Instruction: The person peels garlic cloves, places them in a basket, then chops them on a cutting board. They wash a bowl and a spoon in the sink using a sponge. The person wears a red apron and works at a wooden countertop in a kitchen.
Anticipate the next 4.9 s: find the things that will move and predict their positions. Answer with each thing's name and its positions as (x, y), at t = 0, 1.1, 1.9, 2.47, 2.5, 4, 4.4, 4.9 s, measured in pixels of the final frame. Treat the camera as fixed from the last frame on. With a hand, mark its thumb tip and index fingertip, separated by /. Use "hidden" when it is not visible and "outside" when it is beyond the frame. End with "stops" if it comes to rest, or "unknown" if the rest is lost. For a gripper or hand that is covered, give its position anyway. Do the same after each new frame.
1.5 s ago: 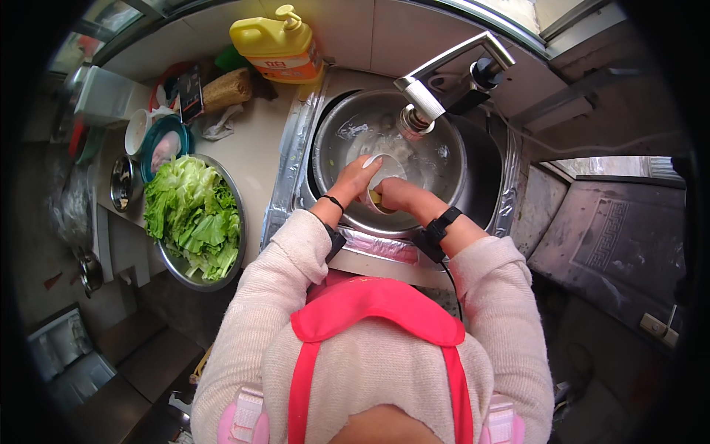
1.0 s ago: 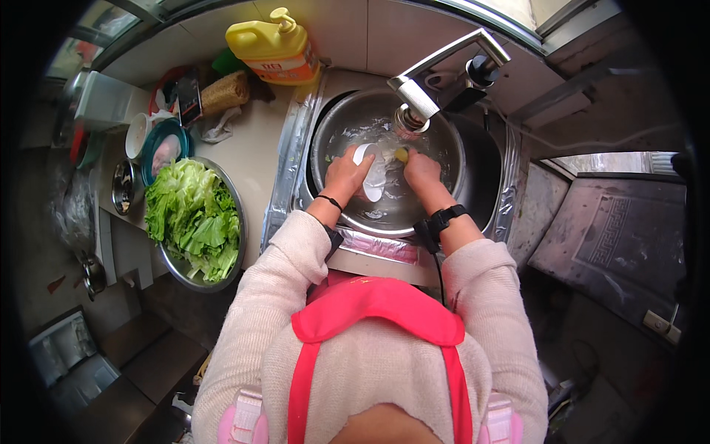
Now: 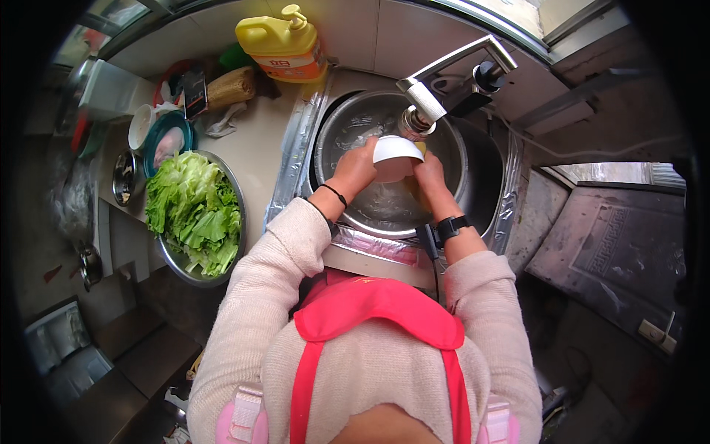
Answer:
small white bowl: (396, 158) (394, 156) (373, 187) (378, 199) (377, 198) (250, 140) stops
yellow and green sponge: (416, 178) (390, 199) (413, 198) (408, 195) (409, 196) (429, 188) (431, 187) (432, 155)
left hand: (370, 161)/(375, 145) (377, 165)/(371, 150) (363, 168)/(377, 156) (364, 178)/(379, 169) (363, 177)/(377, 167) (368, 156)/(365, 156) (370, 159)/(365, 156) (377, 177)/(379, 168)
right hand: (409, 159)/(414, 152) (399, 161)/(399, 155) (404, 172)/(398, 172) (394, 171)/(396, 169) (396, 172)/(397, 170) (442, 178)/(439, 173) (445, 177)/(441, 174) (440, 146)/(437, 141)

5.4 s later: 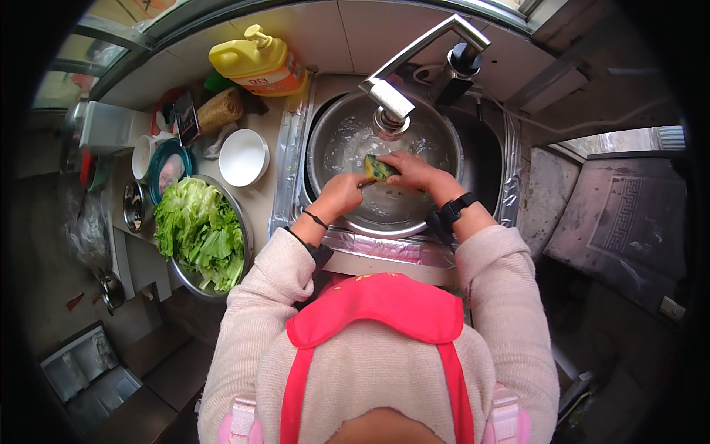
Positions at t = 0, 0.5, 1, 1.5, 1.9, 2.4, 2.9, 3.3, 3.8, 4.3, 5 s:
yellow and green sponge: (378, 170) (394, 178) (394, 173) (390, 178) (394, 178) (400, 175) (405, 176) (392, 197) (394, 201) stops
metal spoon: (364, 183) (373, 182) (377, 180) (375, 192) (380, 183) (379, 180) (377, 170) (378, 181) (380, 187) stops
left hand: (359, 188)/(367, 182) (357, 194)/(363, 187) (368, 195)/(373, 187) (372, 194)/(376, 189) (374, 189)/(377, 183) (370, 189)/(374, 182) (372, 186)/(375, 183) (384, 195)/(383, 201) (371, 168)/(375, 163) stops
right hand: (390, 181)/(381, 161) (389, 168)/(393, 166) (396, 160)/(394, 162) (391, 169)/(395, 164) (397, 162)/(396, 159) (395, 163)/(405, 160) (405, 154)/(397, 165) (380, 181)/(379, 182) (382, 188)/(380, 185) (379, 190)/(377, 186) (378, 193)/(375, 189)

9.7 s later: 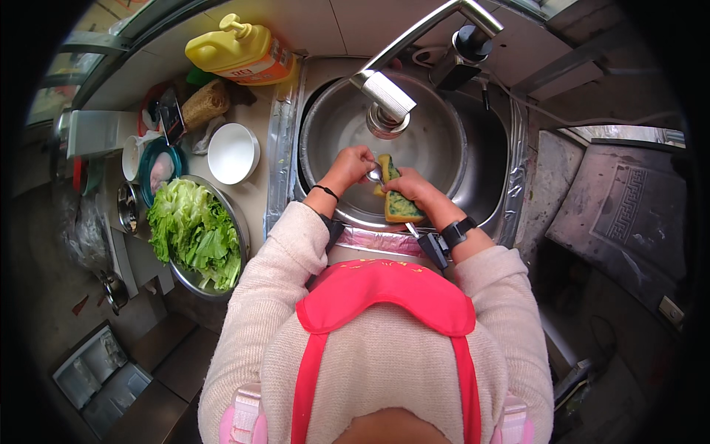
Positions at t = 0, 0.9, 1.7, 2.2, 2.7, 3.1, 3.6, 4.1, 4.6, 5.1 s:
yellow and green sponge: (398, 196) (408, 178) (414, 174) (414, 174) (414, 174) (414, 174) (414, 174) (397, 165) (392, 153) (398, 147)
metal spoon: (382, 184) (375, 170) (357, 149) (372, 168) (389, 169) (394, 167) (382, 162) (384, 152) (386, 162) (388, 173)
left hand: (372, 166)/(374, 161) (354, 154)/(354, 148) (324, 143)/(330, 131) (346, 174)/(346, 167) (361, 173)/(365, 166) (369, 172)/(365, 169) (367, 177)/(370, 173) (377, 170)/(377, 164) (388, 170)/(388, 159) (375, 192)/(377, 183)
right hand: (383, 187)/(385, 183) (397, 163)/(404, 159) (381, 161)/(385, 154) (406, 158)/(410, 159) (419, 164)/(423, 166) (416, 160)/(419, 163) (410, 140)/(417, 134) (400, 156)/(403, 153) (397, 160)/(397, 155) (407, 137)/(419, 136)

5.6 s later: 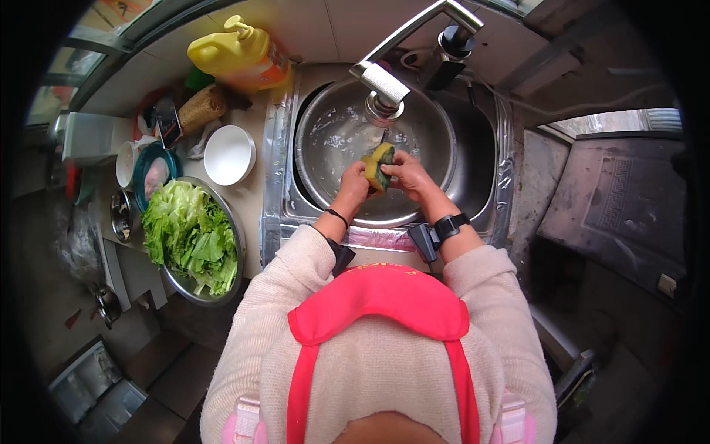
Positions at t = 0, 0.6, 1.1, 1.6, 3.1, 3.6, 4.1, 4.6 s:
yellow and green sponge: (379, 166) (402, 153) (384, 168) (396, 155) (399, 162) stops
metal spoon: (384, 139) (367, 158) (372, 153) (377, 178) (358, 166) (345, 155) (395, 154) (439, 146)
left hand: (372, 177)/(373, 170) (354, 182)/(357, 176) (363, 179)/(357, 158) (359, 206)/(354, 174) (351, 168)/(344, 154) (349, 151)/(352, 150) (383, 171)/(384, 174) (367, 183)/(370, 164)
right hand: (383, 165)/(391, 164) (410, 144)/(419, 144) (390, 158)/(393, 160) (406, 144)/(414, 144) (378, 174)/(381, 174) (363, 173)/(365, 178) (408, 140)/(403, 138) (472, 122)/(467, 121)

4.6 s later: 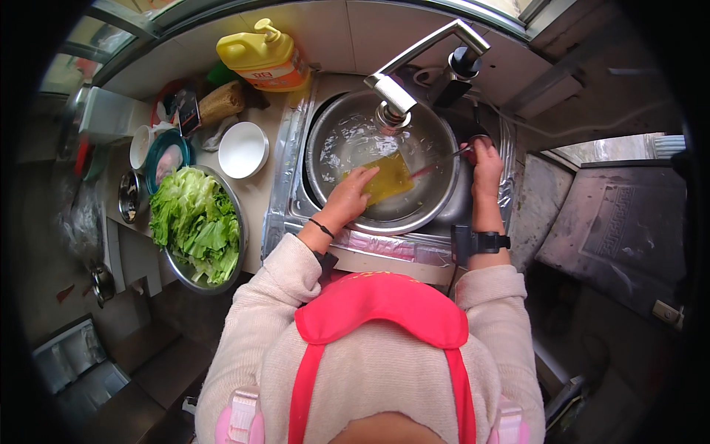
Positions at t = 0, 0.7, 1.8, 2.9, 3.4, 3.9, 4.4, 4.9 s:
yellow and green sponge: (384, 178) (380, 169) (376, 179) (395, 171) (383, 170) (402, 174) stops
metal spoon: (443, 161) (431, 183) (250, 169) (252, 159) stops
left hand: (372, 191)/(376, 172) (378, 192)/(383, 178) (245, 172)/(262, 168) (369, 161)/(367, 154) (377, 153)/(382, 151) (412, 179)/(405, 165) (406, 153)/(400, 159) (405, 176)/(400, 155)
right hand: (476, 141)/(471, 140) (456, 157)/(450, 159) (401, 176)/(409, 161) (412, 166)/(422, 165) (390, 170)/(393, 161) (411, 155)/(390, 159) (405, 153)/(391, 161) (410, 157)/(394, 176)

